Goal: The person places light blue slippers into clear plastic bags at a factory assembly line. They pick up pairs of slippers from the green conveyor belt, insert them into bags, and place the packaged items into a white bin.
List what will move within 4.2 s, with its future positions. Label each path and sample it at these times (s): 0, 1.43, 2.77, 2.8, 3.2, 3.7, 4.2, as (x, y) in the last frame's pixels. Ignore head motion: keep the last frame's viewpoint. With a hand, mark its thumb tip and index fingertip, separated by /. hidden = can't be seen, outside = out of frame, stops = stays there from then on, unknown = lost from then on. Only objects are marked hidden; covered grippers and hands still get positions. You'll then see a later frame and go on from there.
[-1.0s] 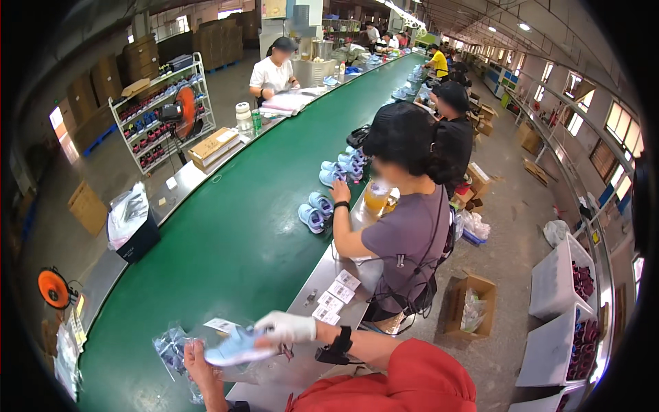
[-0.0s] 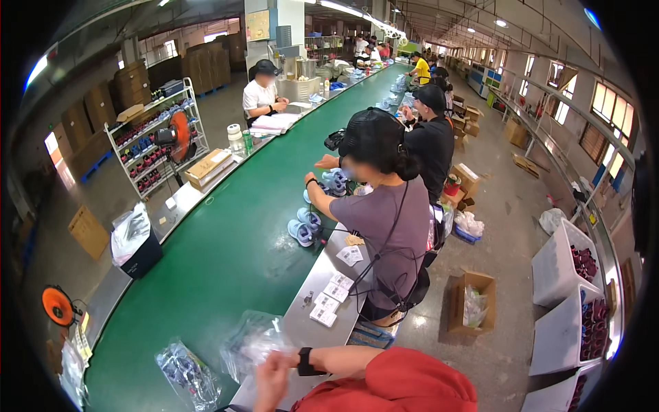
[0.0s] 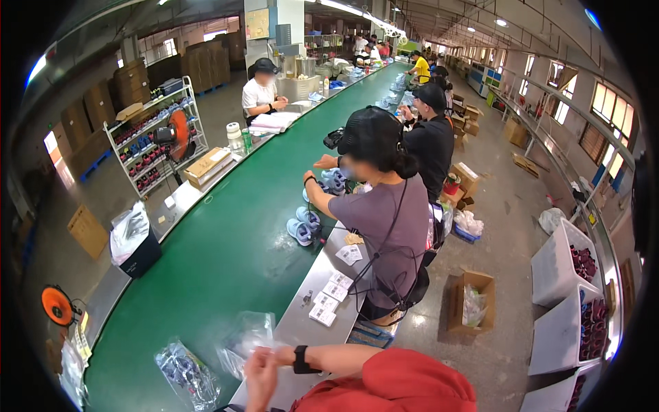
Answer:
pair of light blue slippers: (243, 348) (197, 354) stops
clear plastic bag: (247, 342) (199, 354) stops
clear plastic bag: hidden (243, 340) (247, 334) (246, 333) (239, 323) (231, 335) (253, 352)
pair of light blue slippers: (303, 226) (303, 226) (288, 236) (286, 236) (263, 247) (242, 334) (237, 347)
left hand: (276, 355)/(275, 359) (227, 342)/(235, 340) (214, 337)/(217, 337) (215, 337)/(219, 337) (212, 323)/(216, 322) (248, 332)/(250, 327) (267, 358)/(269, 353)
right hand: (257, 360)/(250, 356) (256, 350)/(248, 340) (296, 267)/(297, 255) (297, 267)/(297, 256) (282, 259)/(282, 261) (273, 367)/(271, 353) (270, 368)/(270, 357)

